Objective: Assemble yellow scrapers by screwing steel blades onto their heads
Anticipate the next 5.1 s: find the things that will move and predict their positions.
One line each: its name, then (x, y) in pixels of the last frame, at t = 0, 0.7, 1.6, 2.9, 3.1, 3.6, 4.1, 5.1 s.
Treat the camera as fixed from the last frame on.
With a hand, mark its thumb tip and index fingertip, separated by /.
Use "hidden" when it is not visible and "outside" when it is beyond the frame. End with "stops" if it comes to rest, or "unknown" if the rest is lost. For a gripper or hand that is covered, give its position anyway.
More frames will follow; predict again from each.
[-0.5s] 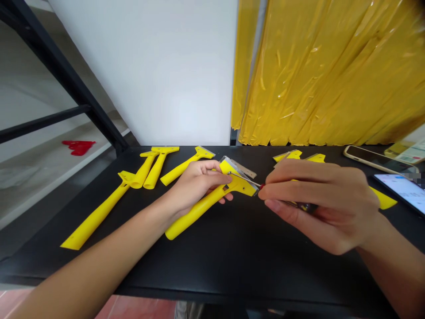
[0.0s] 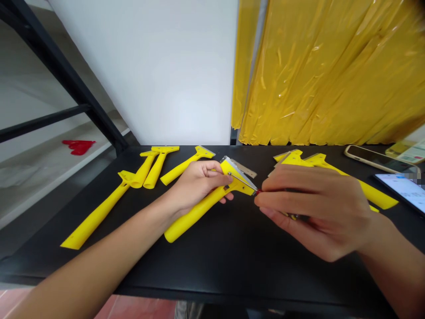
yellow scraper with steel blade: (211, 199) (209, 198) (200, 189) (200, 172) (202, 171) (201, 170) (201, 169) (204, 169)
small screwdriver: (269, 196) (268, 187) (252, 174) (245, 173) (245, 173) (245, 174) (243, 173) (245, 169)
yellow blade clamp plate: (240, 185) (237, 180) (220, 161) (214, 156) (216, 157) (214, 155) (213, 154) (224, 149)
left hand: (236, 178)/(228, 181) (234, 176)/(225, 177) (224, 165)/(216, 166) (218, 162)/(214, 160) (219, 164)/(216, 161) (217, 161)/(214, 158) (216, 160)/(216, 153) (214, 164)/(232, 145)
right hand: (273, 205)/(264, 214) (257, 191)/(262, 189) (250, 171)/(261, 181) (243, 172)/(246, 184) (245, 169)/(245, 181) (240, 175)/(244, 177) (241, 173)/(242, 187) (244, 170)/(242, 176)

